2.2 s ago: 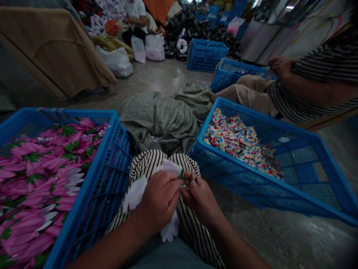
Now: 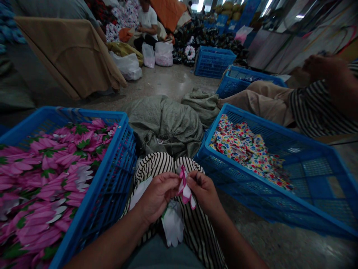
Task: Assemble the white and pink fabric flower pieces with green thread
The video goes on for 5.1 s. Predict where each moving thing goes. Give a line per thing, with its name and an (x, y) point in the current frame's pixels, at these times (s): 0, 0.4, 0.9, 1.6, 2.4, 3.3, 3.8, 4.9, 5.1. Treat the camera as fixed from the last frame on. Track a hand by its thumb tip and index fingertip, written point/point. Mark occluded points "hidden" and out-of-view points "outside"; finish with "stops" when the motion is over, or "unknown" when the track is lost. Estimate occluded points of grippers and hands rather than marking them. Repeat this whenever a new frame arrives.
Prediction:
pink and white fabric flower with green base: (139, 194) (139, 194) (139, 194) (139, 194) (139, 194) (170, 192) (171, 186) (170, 195) (172, 194)
left hand: (181, 178)/(181, 180) (181, 176)/(179, 183) (179, 171)/(180, 180) (178, 173)/(184, 178) (80, 176)/(77, 179) (176, 180)/(173, 180) (173, 174)/(174, 170) (178, 178)/(174, 183) (179, 177)/(175, 183)
right hand: (186, 178)/(186, 184) (184, 181)/(185, 187) (184, 179)/(188, 183) (197, 174)/(193, 187) (201, 171)/(203, 177) (177, 182)/(180, 184) (183, 179)/(185, 182) (189, 181)/(182, 189) (190, 182)/(183, 192)

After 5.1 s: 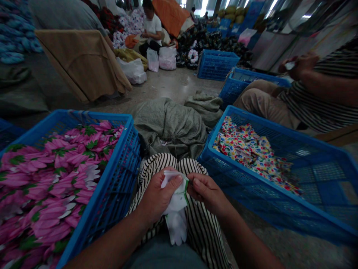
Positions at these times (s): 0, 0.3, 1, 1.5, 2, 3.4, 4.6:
pink and white fabric flower with green base: (176, 191) (174, 191) (171, 186) (171, 191) (171, 192) (170, 183) (170, 189)
left hand: (183, 176)/(179, 182) (181, 176)/(177, 181) (175, 168)/(172, 170) (181, 175)/(177, 179) (182, 177)/(178, 180) (172, 167)/(174, 169) (183, 186)/(178, 198)
right hand: (193, 180)/(187, 191) (198, 171)/(193, 184) (195, 171)/(186, 175) (190, 179)/(180, 185) (188, 180)/(187, 192) (179, 183)/(180, 185) (185, 186)/(184, 196)

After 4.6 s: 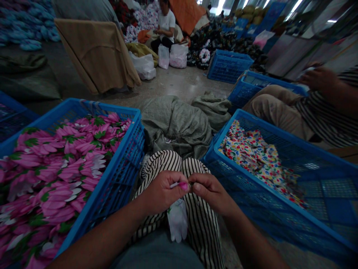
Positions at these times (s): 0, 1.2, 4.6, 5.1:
pink and white fabric flower with green base: (180, 186) (178, 178) hidden (169, 170)
left hand: (191, 185)/(185, 196) (175, 168)/(176, 167) unknown
right hand: (192, 185)/(190, 195) (187, 176)/(189, 172) unknown

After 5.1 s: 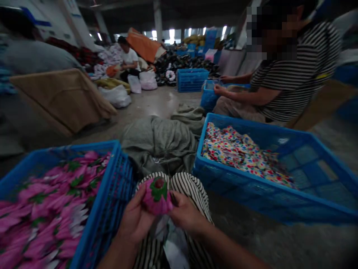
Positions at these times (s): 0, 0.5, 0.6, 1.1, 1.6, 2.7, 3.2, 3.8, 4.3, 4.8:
pink and white fabric flower with green base: (157, 196) (45, 216) stops
pink and white fabric flower with green base: (162, 226) (162, 226) (162, 226) (165, 216) (165, 212) (169, 209) (169, 209) (171, 222) (172, 228) (173, 231)
small metal thread snips: hidden (203, 179) (199, 178) hidden hidden hidden (176, 200) (179, 200) (182, 201) (182, 203)
left hand: (148, 189)/(153, 182) (80, 214)/(77, 205) (135, 221)/(133, 213) (157, 204)/(152, 208) (161, 196)/(159, 203) (164, 199)/(164, 194) (166, 200)/(166, 192) (169, 201)/(170, 199) (169, 206)/(168, 204) (172, 207)/(173, 207)
right hand: (160, 205)/(163, 204) (193, 180)/(195, 184) (190, 181)/(192, 185) (177, 198)/(173, 191) (178, 191)/(181, 195) (176, 204)/(176, 201) (176, 207)/(173, 197) (178, 206)/(175, 198) (181, 207)/(177, 198) (181, 207)/(178, 198)

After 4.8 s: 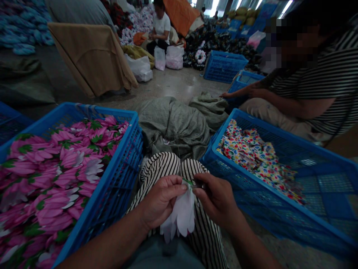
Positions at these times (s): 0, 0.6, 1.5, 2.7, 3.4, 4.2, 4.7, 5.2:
pink and white fabric flower with green base: (185, 207) (183, 201) (186, 208) (178, 200) (182, 189) (181, 201) (186, 220) (185, 217)
small metal thread snips: (197, 186) (200, 190) (199, 188) hidden hidden hidden hidden (201, 198)
left hand: (190, 187)/(189, 187) (188, 184)/(188, 187) (193, 190)/(193, 191) (186, 187)/(186, 175) (182, 180)/(178, 185) (188, 187)/(185, 190) (193, 201)/(189, 202) (195, 198)/(191, 200)
right hand: (196, 189)/(194, 180) (195, 192)/(198, 167) (197, 191)/(193, 180) (195, 180)/(198, 178) (197, 186)/(195, 181) (193, 200)/(192, 185) (198, 189)/(199, 197) (199, 203)/(196, 197)

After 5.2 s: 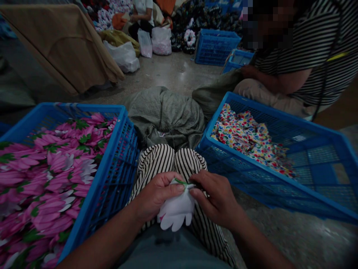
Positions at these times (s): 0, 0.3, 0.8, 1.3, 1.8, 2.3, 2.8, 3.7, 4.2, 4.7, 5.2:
left hand: (185, 187)/(183, 189) (187, 188)/(182, 192) (187, 191)/(183, 193) (188, 186)/(186, 190) (185, 179)/(181, 193) (187, 180)/(180, 195) (186, 179)/(179, 195) (186, 181)/(187, 183) (192, 185)/(188, 187) (191, 187)/(189, 189) (192, 190)/(189, 192)
right hand: (191, 191)/(188, 185) (192, 190)/(191, 184) (196, 188)/(192, 186) (192, 190)/(189, 180) (191, 190)/(189, 179) (194, 190)/(190, 181) (194, 187)/(191, 178) (197, 187)/(193, 185) (196, 189)/(193, 186) (197, 189)/(193, 188) (197, 191)/(193, 190)

